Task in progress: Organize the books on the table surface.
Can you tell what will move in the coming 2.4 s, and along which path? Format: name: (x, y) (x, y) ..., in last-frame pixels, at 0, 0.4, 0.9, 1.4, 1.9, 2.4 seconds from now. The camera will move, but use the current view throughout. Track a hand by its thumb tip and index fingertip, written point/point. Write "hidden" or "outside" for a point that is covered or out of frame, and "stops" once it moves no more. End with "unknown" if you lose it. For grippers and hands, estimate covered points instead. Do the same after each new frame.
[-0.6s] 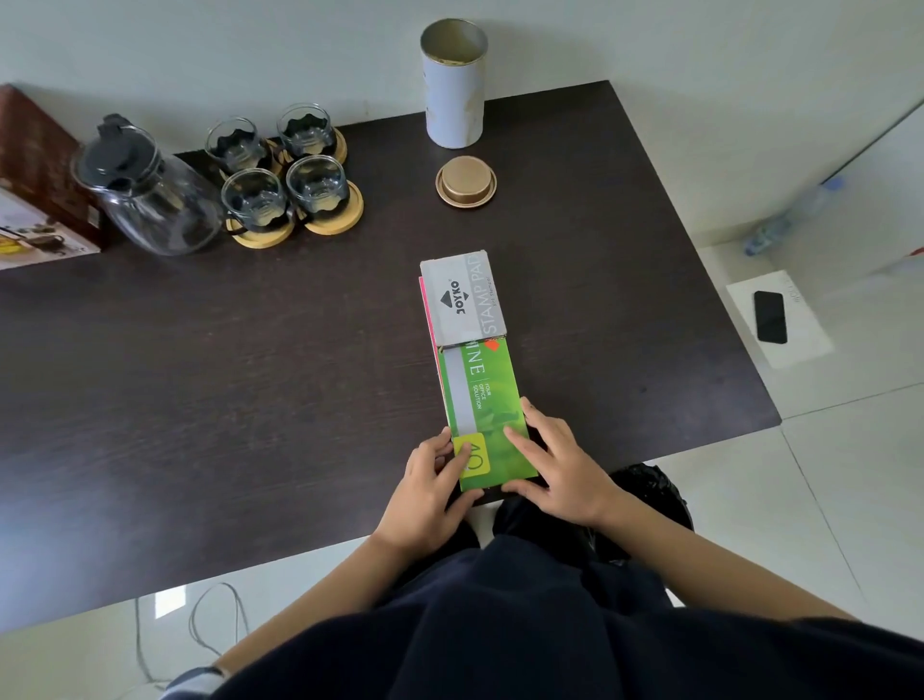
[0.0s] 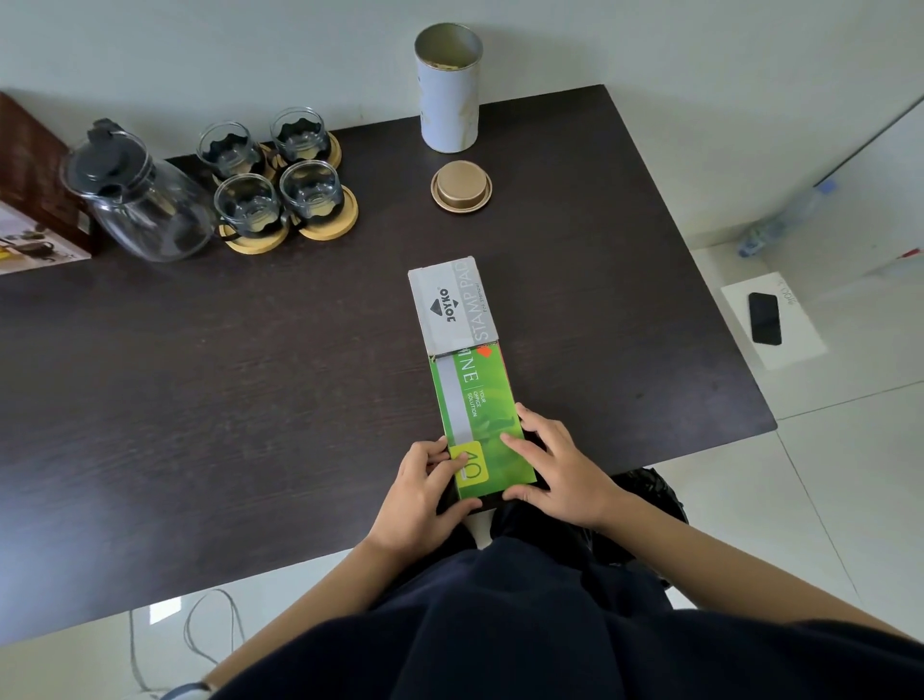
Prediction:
stack of green booklet and grey Joyko stamp pad box: (468, 378) (471, 378) (472, 380) (474, 380) (521, 322) (593, 202)
left hand: (478, 498)/(463, 457) (479, 503)/(463, 455) (431, 335)/(416, 344) (439, 339)/(431, 334) (486, 280)/(475, 277) (567, 161)/(563, 158)
right hand: (503, 488)/(504, 435) (503, 494)/(505, 427) (496, 317)/(510, 316) (455, 315)/(475, 320) (510, 260)/(527, 255) (586, 142)/(598, 144)

